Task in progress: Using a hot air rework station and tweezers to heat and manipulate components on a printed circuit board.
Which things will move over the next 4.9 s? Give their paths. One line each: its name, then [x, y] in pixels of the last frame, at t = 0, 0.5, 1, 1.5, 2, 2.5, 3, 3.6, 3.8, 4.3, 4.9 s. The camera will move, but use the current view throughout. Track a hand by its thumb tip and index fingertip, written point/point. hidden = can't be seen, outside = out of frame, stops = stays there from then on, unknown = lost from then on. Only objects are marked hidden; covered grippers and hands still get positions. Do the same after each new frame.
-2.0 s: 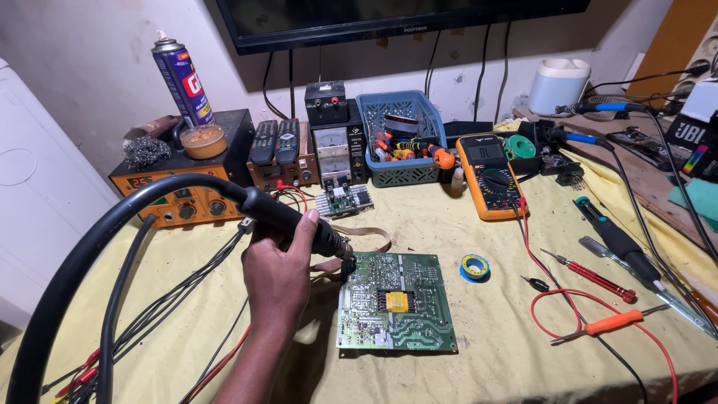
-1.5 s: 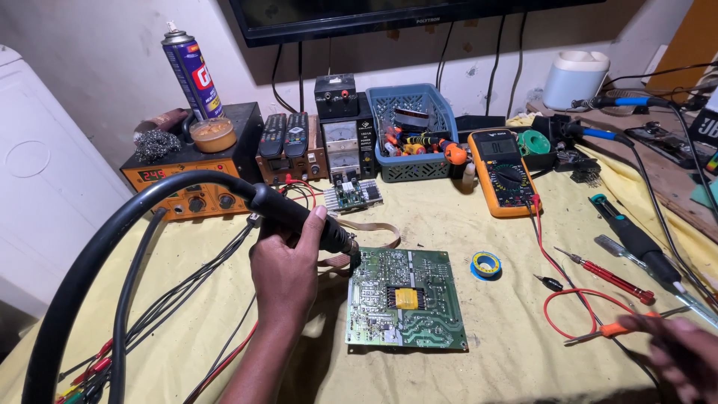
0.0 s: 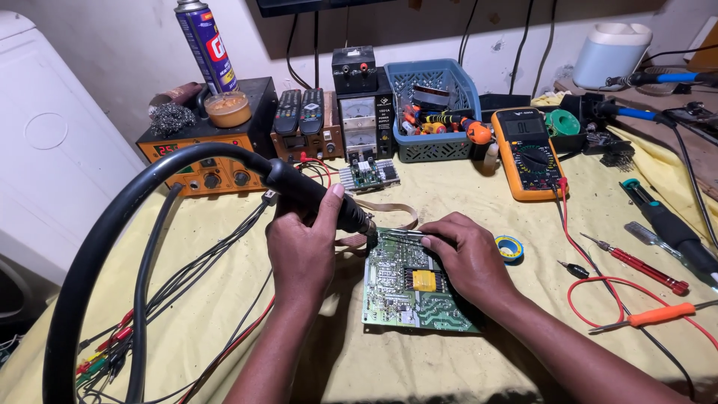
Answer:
black hot air gun handpiece: [319, 199] [319, 199] [318, 198] [317, 198] [316, 198] [316, 198] [316, 197] [313, 198] [312, 200] [324, 193] [342, 185]
left hand: [341, 191]/[333, 203] [341, 190]/[333, 202] [338, 189]/[329, 200] [339, 188]/[332, 203] [338, 188]/[331, 202] [338, 188]/[331, 203] [338, 186]/[332, 202] [337, 189]/[329, 204] [336, 191]/[330, 207] [344, 182]/[332, 194] [365, 179]/[346, 188]

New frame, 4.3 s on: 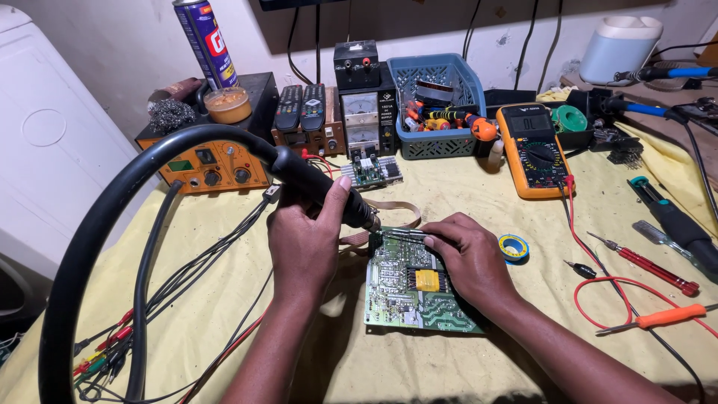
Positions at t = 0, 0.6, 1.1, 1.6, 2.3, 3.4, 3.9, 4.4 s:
black hot air gun handpiece: [325, 191] [344, 183] [352, 177] [354, 175] [350, 168] [346, 173] [325, 181] [298, 202]
left hand: [346, 180]/[334, 192] [367, 177]/[348, 186] [376, 175]/[351, 176] [380, 170]/[354, 176] [376, 170]/[352, 173] [369, 168]/[346, 177] [347, 175]/[339, 188] [305, 198]/[299, 211]

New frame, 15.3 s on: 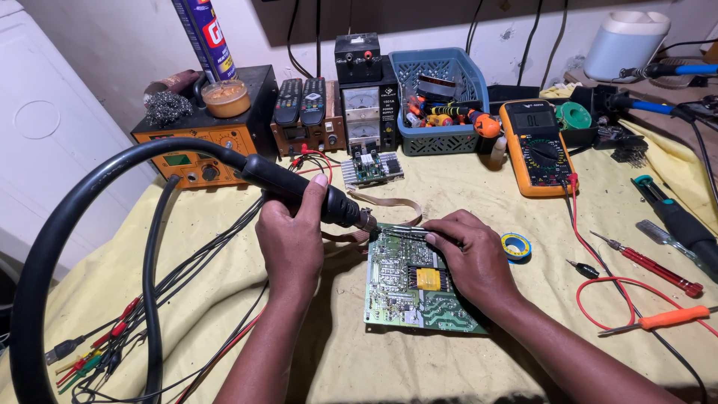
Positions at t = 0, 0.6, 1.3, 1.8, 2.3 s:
metal tweezers: [417, 232] [417, 233] [418, 233] [463, 232] [547, 281]
left hand: [320, 185]/[316, 206] [318, 187]/[316, 206] [318, 186]/[316, 206] [316, 183]/[309, 211] [320, 174]/[300, 221]
right hand: [430, 232]/[421, 223] [430, 235]/[422, 226] [430, 234]/[422, 224] [469, 241]/[461, 229] [548, 285]/[542, 275]

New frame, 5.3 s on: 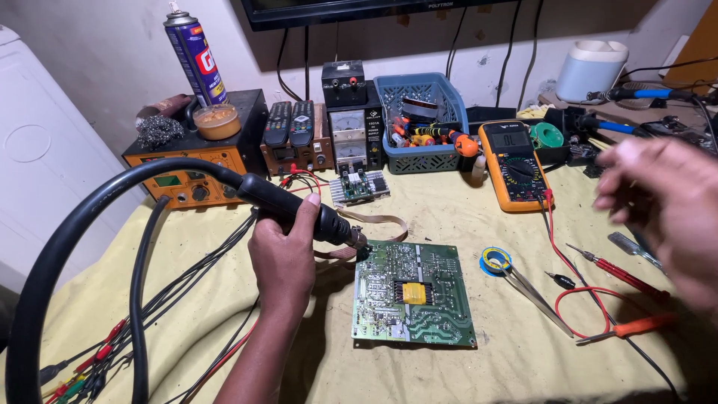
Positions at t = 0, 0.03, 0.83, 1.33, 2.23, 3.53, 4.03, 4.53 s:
left hand: [312, 194]/[300, 238] [312, 195]/[300, 239] [315, 198]/[308, 236] [321, 197]/[314, 236] [316, 197]/[312, 234] [319, 195]/[315, 229] stops
right hand: [624, 152]/[607, 163] [599, 180]/[587, 186] [532, 303]/[527, 282] stops

